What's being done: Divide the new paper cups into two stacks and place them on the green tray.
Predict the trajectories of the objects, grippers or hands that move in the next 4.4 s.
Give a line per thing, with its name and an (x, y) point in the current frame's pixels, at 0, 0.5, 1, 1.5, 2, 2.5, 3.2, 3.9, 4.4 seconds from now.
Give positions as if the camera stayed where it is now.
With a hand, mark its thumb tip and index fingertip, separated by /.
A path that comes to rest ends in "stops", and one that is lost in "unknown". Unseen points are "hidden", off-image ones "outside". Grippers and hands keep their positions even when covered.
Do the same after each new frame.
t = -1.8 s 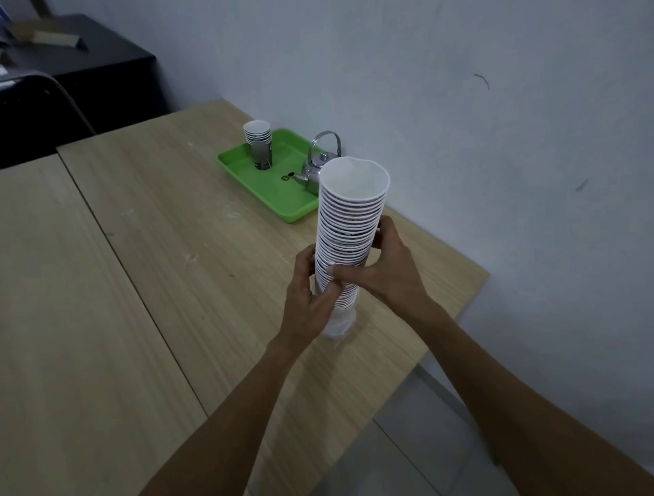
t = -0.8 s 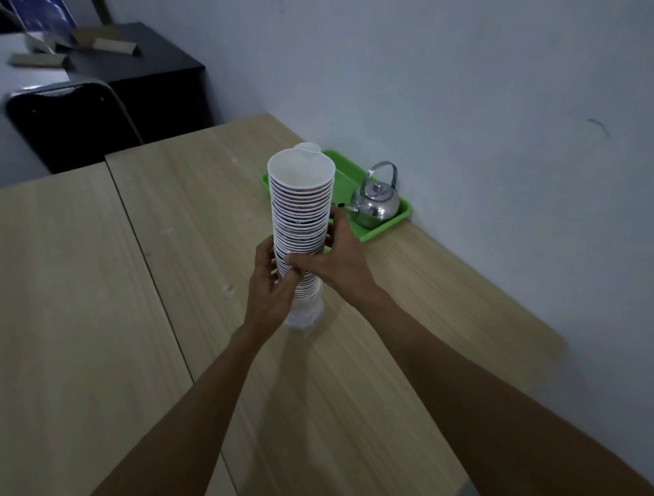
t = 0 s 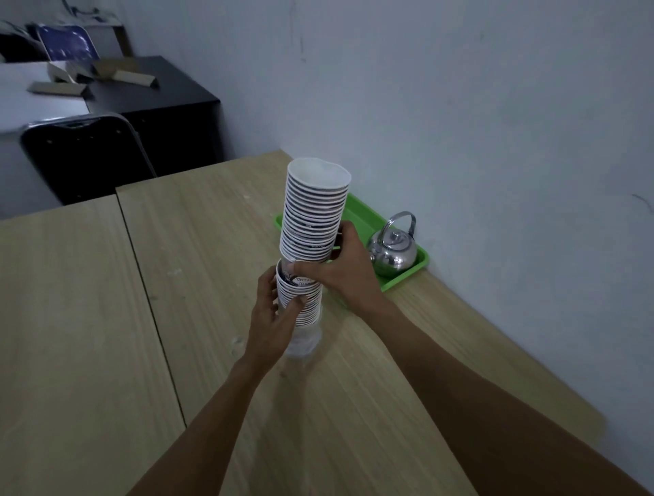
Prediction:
tall stack of paper cups: (313, 217) (336, 163) (351, 138) (338, 134) (329, 159) (326, 173) (339, 172) stops
medium stack of paper cups: (300, 304) (297, 273) (285, 240) (284, 224) (284, 225) (284, 223) (284, 226) (282, 232) (281, 233)
clear plastic packaging: (302, 341) (305, 315) (300, 276) (298, 259) (298, 257) (299, 254) (298, 258) (295, 274) (290, 282)
left hand: (303, 296)/(286, 264) (316, 282)/(283, 251) (303, 248)/(272, 226) (302, 231)/(272, 211) (301, 234)/(273, 212) (301, 234)/(274, 207) (300, 236)/(273, 212) (300, 269)/(275, 242) (297, 274)/(284, 264)
right hand: (290, 267)/(324, 226) (315, 205)/(346, 167) (332, 170)/(357, 145) (323, 162)/(344, 139) (316, 187)/(335, 166) (315, 203)/(334, 181) (329, 198)/(355, 176) (275, 252)/(290, 216) (273, 263)/(288, 233)

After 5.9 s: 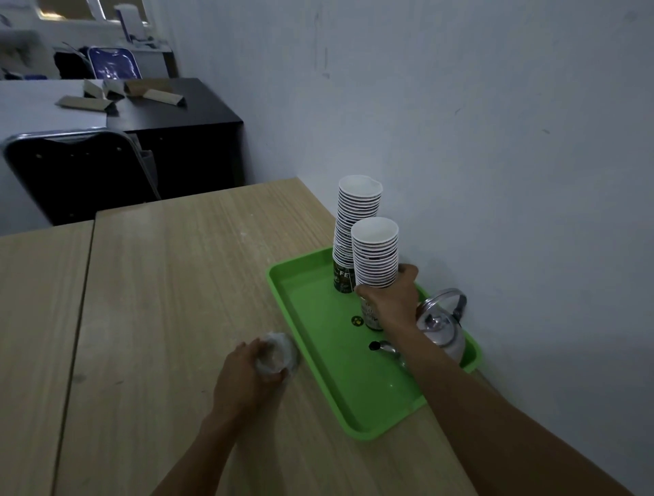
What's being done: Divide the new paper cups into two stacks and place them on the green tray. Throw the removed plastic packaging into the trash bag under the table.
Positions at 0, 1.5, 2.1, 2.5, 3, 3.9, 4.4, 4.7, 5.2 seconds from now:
medium stack of paper cups: (375, 268) (388, 270) stops
clear plastic packaging: (276, 354) (277, 356) (271, 415) outside outside hidden hidden hidden hidden
left hand: (288, 369)/(277, 342) (287, 372)/(273, 345) (277, 442)/(264, 398) outside outside unknown
right hand: (356, 289)/(392, 270) (369, 254)/(429, 225) (370, 324)/(427, 289) outside/(385, 469) outside unknown

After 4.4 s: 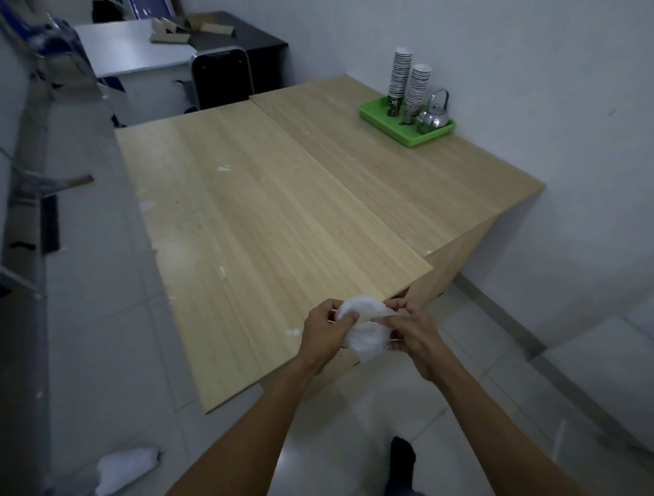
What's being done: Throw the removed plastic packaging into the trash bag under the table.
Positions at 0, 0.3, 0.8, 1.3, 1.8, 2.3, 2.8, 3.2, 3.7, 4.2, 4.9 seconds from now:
clear plastic packaging: (365, 325) (319, 348) (264, 350) (180, 327) (136, 262) (114, 198) (98, 185) (126, 215) (152, 220) (151, 216) hidden
black trash bag: hidden hidden hidden (173, 211) (173, 211) (173, 211) (173, 211) (173, 211) (175, 200) (166, 194) (157, 190)
left hand: (356, 312)/(354, 314) (307, 329)/(306, 332) (247, 340)/(237, 346) (168, 317)/(165, 320) (126, 251)/(123, 256) (96, 182)/(106, 198) (97, 187)/(99, 191) (143, 199)/(151, 197) (175, 202)/(179, 199) (145, 204)/(145, 202) (132, 201)/(131, 200)
right hand: (376, 318)/(382, 308) (331, 342)/(338, 328) (276, 343)/(282, 334) (193, 322)/(200, 314) (146, 256)/(155, 252) (122, 195)/(130, 195) (103, 184)/(110, 184) (133, 213)/(137, 212) (159, 220)/(161, 216) (158, 215)/(158, 214) (150, 190)/(156, 190)

